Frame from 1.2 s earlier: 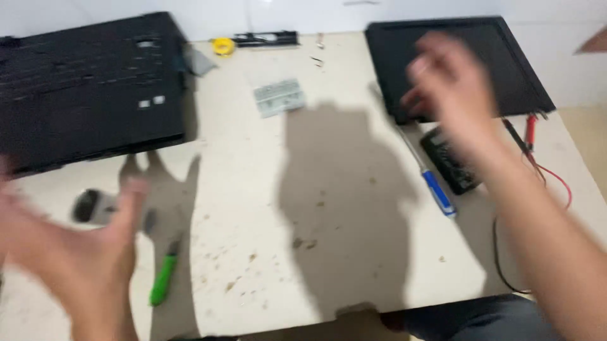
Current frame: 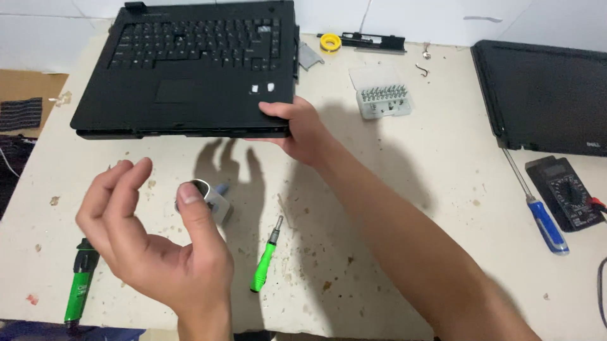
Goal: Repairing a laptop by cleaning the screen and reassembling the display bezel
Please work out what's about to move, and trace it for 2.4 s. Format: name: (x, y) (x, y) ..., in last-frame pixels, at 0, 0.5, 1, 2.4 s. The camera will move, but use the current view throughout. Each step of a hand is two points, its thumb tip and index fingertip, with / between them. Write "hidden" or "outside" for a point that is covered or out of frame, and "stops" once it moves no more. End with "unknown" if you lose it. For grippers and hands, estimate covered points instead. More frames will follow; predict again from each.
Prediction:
black laptop base with keyboard: (192, 68) (303, 40) (476, 192) (455, 210)
left hand: (181, 185)/(145, 165) (191, 211)/(118, 190) (344, 170)/(342, 190) (360, 197)/(320, 213)
right hand: (260, 106)/(254, 102) (413, 118)/(401, 96) (566, 262)/(542, 227) (525, 239)/(569, 270)

